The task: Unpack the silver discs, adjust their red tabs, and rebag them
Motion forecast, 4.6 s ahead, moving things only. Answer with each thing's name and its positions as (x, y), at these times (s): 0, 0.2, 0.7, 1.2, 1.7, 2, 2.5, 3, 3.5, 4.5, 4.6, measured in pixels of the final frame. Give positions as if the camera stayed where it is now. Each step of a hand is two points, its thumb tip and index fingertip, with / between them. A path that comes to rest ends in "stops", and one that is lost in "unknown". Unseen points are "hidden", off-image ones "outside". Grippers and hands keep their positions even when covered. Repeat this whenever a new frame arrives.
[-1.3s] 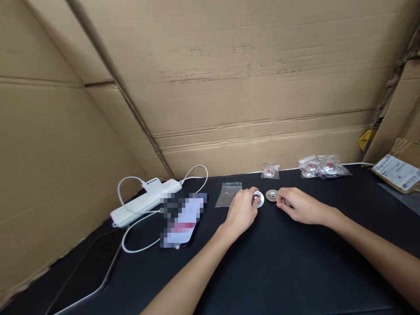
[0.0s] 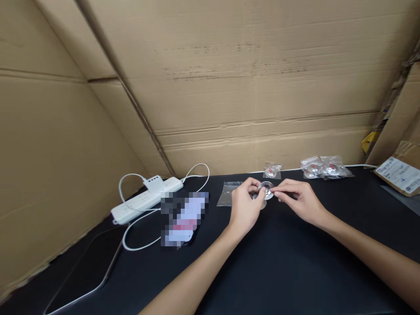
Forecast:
silver disc with red tab: (261, 200) (266, 189) (273, 195) (273, 194) (272, 195) (270, 193) (262, 202) (259, 201) (266, 189) stops
silver disc with red tab: (267, 189) (271, 192) (275, 190) (275, 191) (274, 194) (275, 191) (274, 195) (277, 185) (268, 187) stops
left hand: (266, 189)/(264, 190) (270, 189)/(270, 189) (280, 194)/(277, 189) (277, 196)/(275, 192) (277, 195)/(272, 194) (273, 195)/(268, 191) (270, 192)/(266, 190) (261, 198)/(260, 199) (267, 188)/(272, 191) (265, 182)/(268, 181) (266, 183)/(268, 180)
right hand: (276, 193)/(269, 194) (277, 192)/(272, 185) (280, 191)/(274, 193) (279, 193)/(273, 194) (278, 194)/(272, 196) (273, 203)/(269, 181) (276, 197)/(272, 192) (283, 179)/(278, 185) (276, 195)/(267, 185) stops

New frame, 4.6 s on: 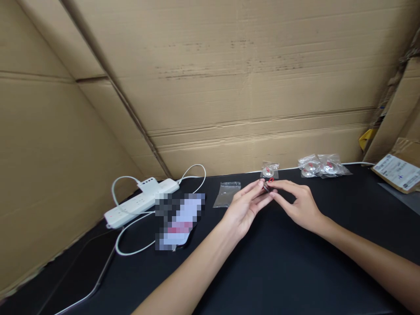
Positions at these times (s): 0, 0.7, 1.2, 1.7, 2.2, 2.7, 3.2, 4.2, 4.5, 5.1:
silver disc with red tab: (265, 188) (268, 191) (273, 195) (268, 193) (269, 197) hidden hidden (269, 189) (271, 186) (262, 198)
silver disc with red tab: (266, 186) (269, 188) (274, 193) (270, 191) (271, 195) hidden hidden (271, 189) (272, 186) (263, 198)
small clear plastic zip bag: (227, 194) (227, 194) (227, 194) (227, 194) (227, 194) (227, 194) (227, 194) (227, 194) (231, 195) (254, 198)
left hand: (263, 183)/(265, 180) (266, 185)/(267, 186) (273, 190)/(270, 190) (268, 187)/(265, 188) (270, 189)/(264, 190) (271, 191)/(265, 193) (271, 193)/(267, 194) (259, 181)/(259, 187) (232, 188)/(224, 192) (245, 193)/(246, 190)
right hand: (274, 194)/(267, 184) (275, 193)/(267, 186) (275, 190)/(274, 190) (272, 197)/(267, 190) (270, 204)/(267, 194) (273, 197)/(269, 196) (275, 198)/(270, 197) (277, 190)/(273, 189) (278, 185)/(277, 186) (269, 199)/(267, 195)

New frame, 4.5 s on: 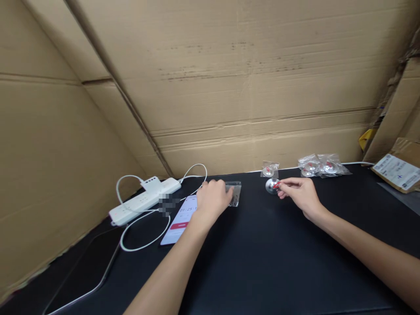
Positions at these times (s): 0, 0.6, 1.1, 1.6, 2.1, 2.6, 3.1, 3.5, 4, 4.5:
silver disc with red tab: (271, 186) (262, 197) (271, 183) (270, 185) (271, 181) (270, 186) (264, 193) (263, 191) (263, 191) (257, 191)
silver disc with red tab: (272, 186) (263, 197) (271, 183) (271, 185) (273, 181) (272, 186) (265, 193) (265, 191) (265, 191) (258, 191)
small clear plastic zip bag: (232, 193) (254, 197) (261, 204) (258, 202) (263, 194) (265, 189) (263, 193) (265, 191) (265, 191) (257, 191)
left hand: (232, 187)/(224, 191) (245, 192)/(247, 189) (261, 188)/(257, 189) (262, 184)/(259, 185) (261, 181)/(264, 173) (269, 191)/(273, 179) (275, 197)/(278, 185) (276, 194)/(278, 186) (274, 193)/(277, 188) (265, 187)/(265, 184)
right hand: (278, 185)/(277, 185) (268, 197)/(267, 194) (279, 183)/(278, 183) (277, 185)/(276, 185) (278, 180)/(277, 180) (274, 187)/(269, 186) (271, 193)/(268, 197) (272, 189)/(272, 194) (272, 190)/(269, 194) (272, 189)/(272, 187)

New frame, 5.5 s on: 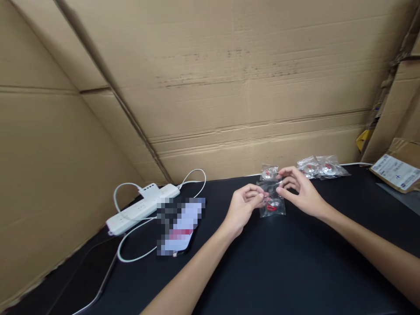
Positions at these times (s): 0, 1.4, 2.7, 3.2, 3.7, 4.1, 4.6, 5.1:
left hand: (268, 194)/(264, 193) (270, 198)/(266, 192) (268, 192)/(270, 192) (266, 190)/(268, 190) (261, 188)/(265, 190) (267, 190)/(264, 184) (270, 196)/(273, 204) (263, 193)/(266, 201)
right hand: (279, 188)/(280, 176) (275, 198)/(275, 200) (274, 196)/(275, 196) (278, 188)/(278, 186) (283, 182)/(278, 184) (277, 188)/(278, 179) (274, 198)/(275, 200) (279, 191)/(279, 193)

